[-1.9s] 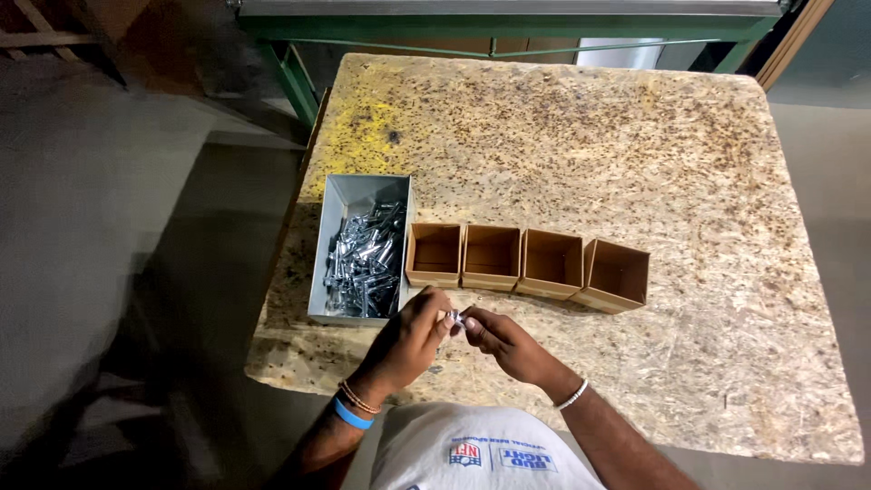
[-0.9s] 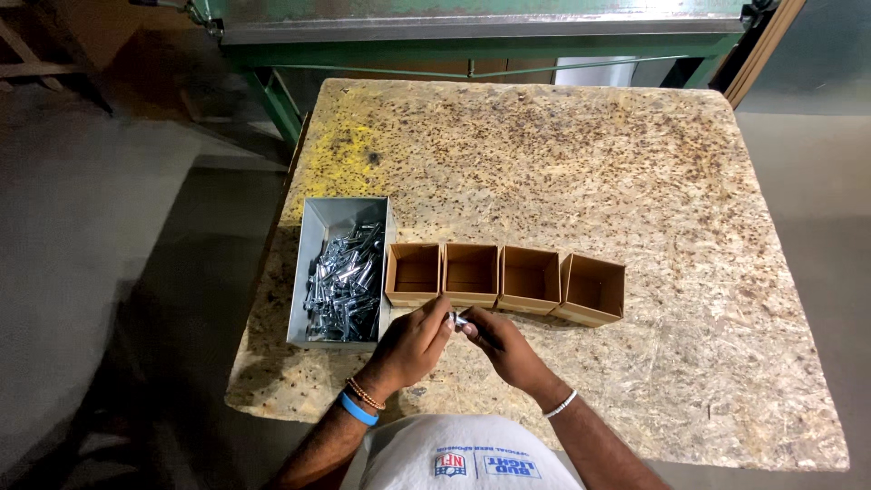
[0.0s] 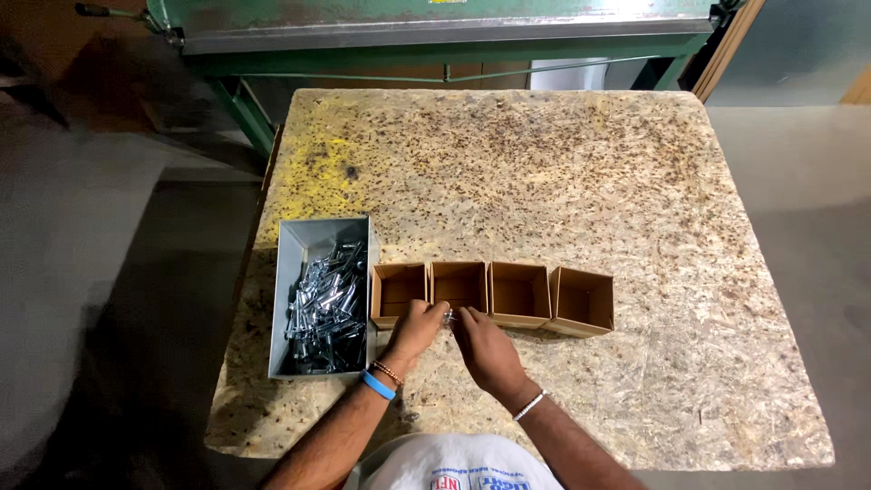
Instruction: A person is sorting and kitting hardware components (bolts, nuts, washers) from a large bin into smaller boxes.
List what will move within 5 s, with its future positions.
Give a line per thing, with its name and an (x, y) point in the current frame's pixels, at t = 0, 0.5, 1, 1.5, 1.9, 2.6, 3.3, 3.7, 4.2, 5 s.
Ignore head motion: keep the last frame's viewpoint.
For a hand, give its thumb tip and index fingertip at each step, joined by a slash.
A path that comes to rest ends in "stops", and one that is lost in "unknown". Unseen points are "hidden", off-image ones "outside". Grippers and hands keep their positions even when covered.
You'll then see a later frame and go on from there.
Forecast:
steel anchor bolt: (450, 316) (454, 313) (471, 304) (482, 317) (563, 341) (579, 294) hidden hidden hidden hidden
small hex nut: hidden hidden (409, 283) (398, 291) (388, 298) stops
metal anchor sleeve: hidden hidden hidden (465, 315) (519, 306) hidden hidden hidden hidden hidden
left hand: (449, 307)/(442, 329) (450, 299)/(441, 317) (419, 282)/(408, 287) (461, 314)/(456, 313) (508, 312)/(508, 303) (438, 321)/(441, 319) (350, 313)/(338, 312) (344, 312)/(342, 306) (455, 367)/(458, 355) (443, 355)/(439, 356)
right hand: (453, 331)/(458, 313) (457, 322)/(463, 305) (471, 314)/(477, 301) (481, 327)/(477, 315) (555, 358)/(562, 337) (586, 294)/(585, 290) (537, 344)/(534, 317) (507, 362)/(502, 343) (466, 369)/(456, 372) (459, 361)/(451, 364)

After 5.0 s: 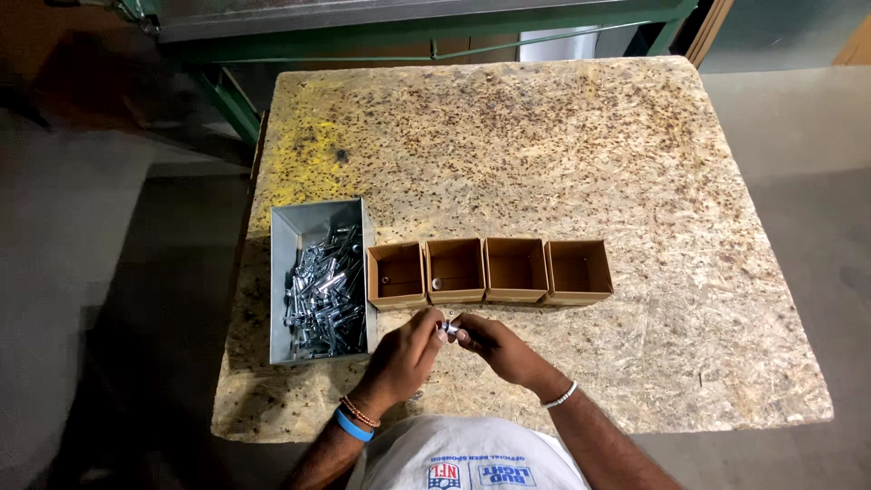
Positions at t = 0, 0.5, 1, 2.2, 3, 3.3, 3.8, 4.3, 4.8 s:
steel anchor bolt: (453, 331) (449, 322) (442, 293) (492, 332) (554, 268) hidden hidden hidden hidden
steel anchor bolt: hidden hidden hidden hidden hidden hidden (357, 303) (446, 330) (452, 308)
left hand: (440, 331)/(436, 333) (440, 305)/(432, 330) (439, 282)/(433, 310) (478, 314)/(475, 312) (349, 300)/(353, 302) (319, 292)/(313, 286) (364, 298)/(367, 295) (443, 320)/(433, 326) (449, 288)/(437, 302)
right hand: (456, 336)/(449, 340) (441, 332)/(447, 321) (448, 313)/(449, 291) (483, 341)/(482, 316) (563, 260)/(563, 253) (503, 301)/(503, 286) (477, 317)/(459, 305) (452, 335)/(445, 341) (443, 322)/(451, 310)

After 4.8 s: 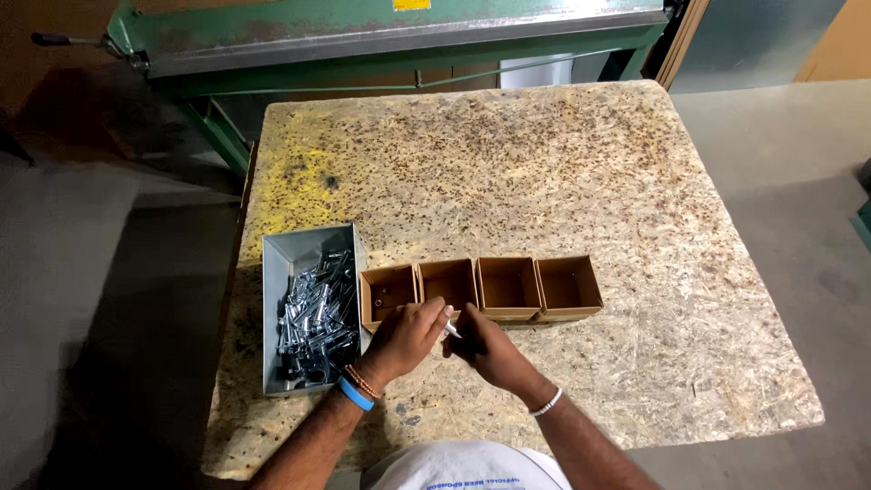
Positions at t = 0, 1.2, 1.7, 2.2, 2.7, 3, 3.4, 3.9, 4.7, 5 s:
steel anchor bolt: (452, 329) (459, 305) (464, 321) (576, 323) (562, 273) hidden hidden hidden hidden hidden
steel anchor bolt: hidden hidden hidden hidden hidden hidden hidden (362, 318) (429, 332) (434, 321)
metal anchor sleeve: hidden hidden (450, 318) (503, 294) hidden hidden hidden hidden hidden hidden
left hand: (448, 310)/(436, 324) (404, 285)/(394, 296) (447, 319)/(444, 316) (490, 291)/(487, 284) (373, 311)/(377, 312) (327, 318)/(323, 313) (335, 311)/(327, 311) (355, 318)/(350, 320) (424, 325)/(418, 333) (426, 309)/(419, 323)
right hand: (443, 344)/(450, 332) (459, 320)/(466, 298) (466, 329)/(459, 317) (571, 328)/(567, 314) (563, 275)/(562, 269) (531, 295)/(537, 280) (492, 325)/(488, 317) (423, 348)/(419, 322) (430, 339)/(430, 341) (433, 329)/(432, 323)

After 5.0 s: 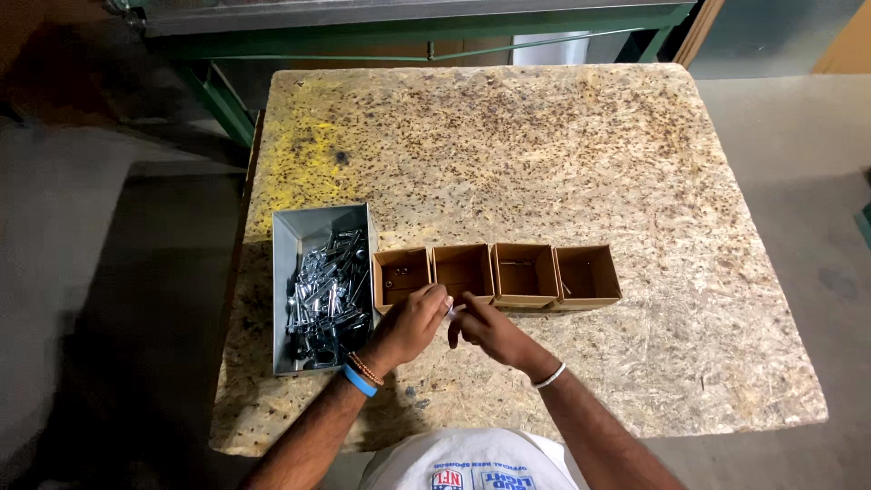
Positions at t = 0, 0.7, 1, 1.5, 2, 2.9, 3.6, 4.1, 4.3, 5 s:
steel anchor bolt: (453, 312) (455, 306) (459, 311) (481, 290) (515, 302) (553, 272) (584, 285) hidden hidden hidden
left hand: (447, 299)/(438, 313) (446, 291)/(441, 309) (448, 292)/(440, 318) (418, 280)/(408, 287) (407, 362)/(407, 337) (408, 351)/(410, 347) (450, 317)/(448, 304) (326, 308)/(324, 301) (334, 296)/(326, 287) (477, 379)/(493, 371)
right hand: (452, 319)/(450, 312) (457, 324)/(455, 305) (459, 320)/(459, 317) (471, 297)/(477, 288) (508, 295)/(506, 293) (552, 282)/(549, 266) (581, 287)/(589, 280) (575, 274)/(578, 252) (550, 305)/(554, 276) (480, 325)/(464, 332)

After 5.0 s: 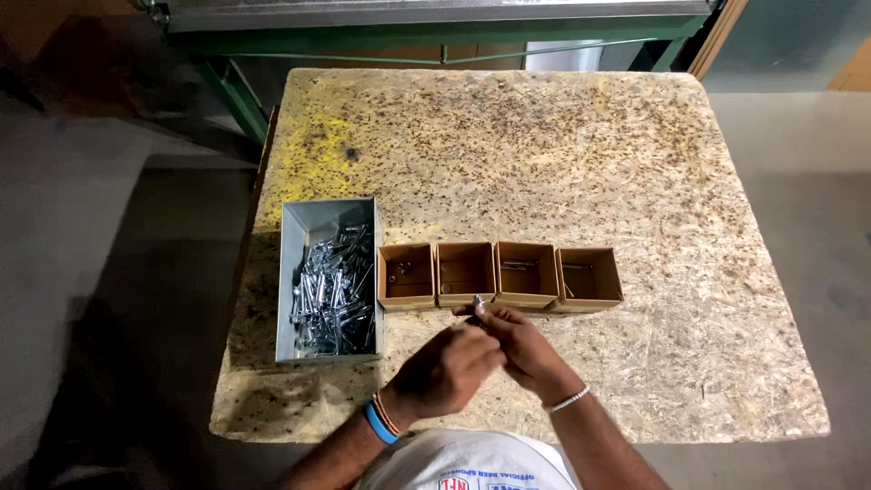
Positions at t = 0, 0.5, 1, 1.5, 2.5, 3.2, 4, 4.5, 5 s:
steel anchor bolt: (480, 308) (470, 319) (475, 303) (471, 293) (474, 288) (487, 277) (590, 283) hidden hidden
left hand: (477, 366)/(494, 358) (460, 309)/(458, 314) (466, 293)/(460, 298) (461, 286)/(458, 293) (435, 268)/(429, 287) (454, 293)/(452, 295) (495, 284)/(503, 263) (344, 300)/(337, 300) (337, 299)/(330, 300)
right hand: (483, 314)/(467, 321) (476, 328)/(470, 325) (473, 316)/(472, 285) (478, 309)/(471, 284) (473, 303)/(477, 278) (478, 281)/(483, 276) (592, 298)/(588, 289) (543, 290)/(562, 253) (482, 331)/(507, 281)

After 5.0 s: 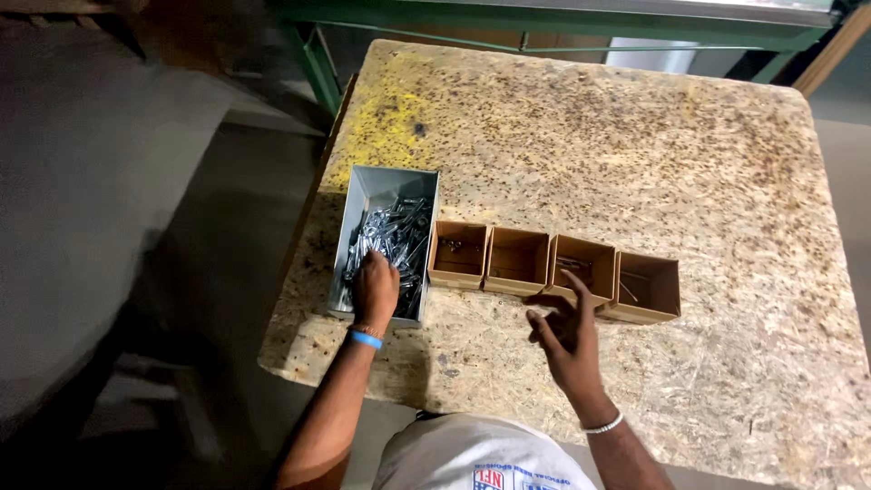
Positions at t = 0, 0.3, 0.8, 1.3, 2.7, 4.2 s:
steel anchor bolt: hidden (438, 290) (473, 316) (494, 314) (521, 261) hidden
left hand: (389, 265)/(383, 264) (431, 298)/(421, 289) (464, 317)/(471, 306) (489, 295)/(478, 309) (465, 254)/(461, 241) (400, 263)/(400, 264)
right hand: (531, 316)/(565, 272) (483, 324)/(488, 283) (481, 330)/(472, 333) (494, 321)/(493, 316) (517, 277)/(518, 259) (617, 274)/(622, 259)

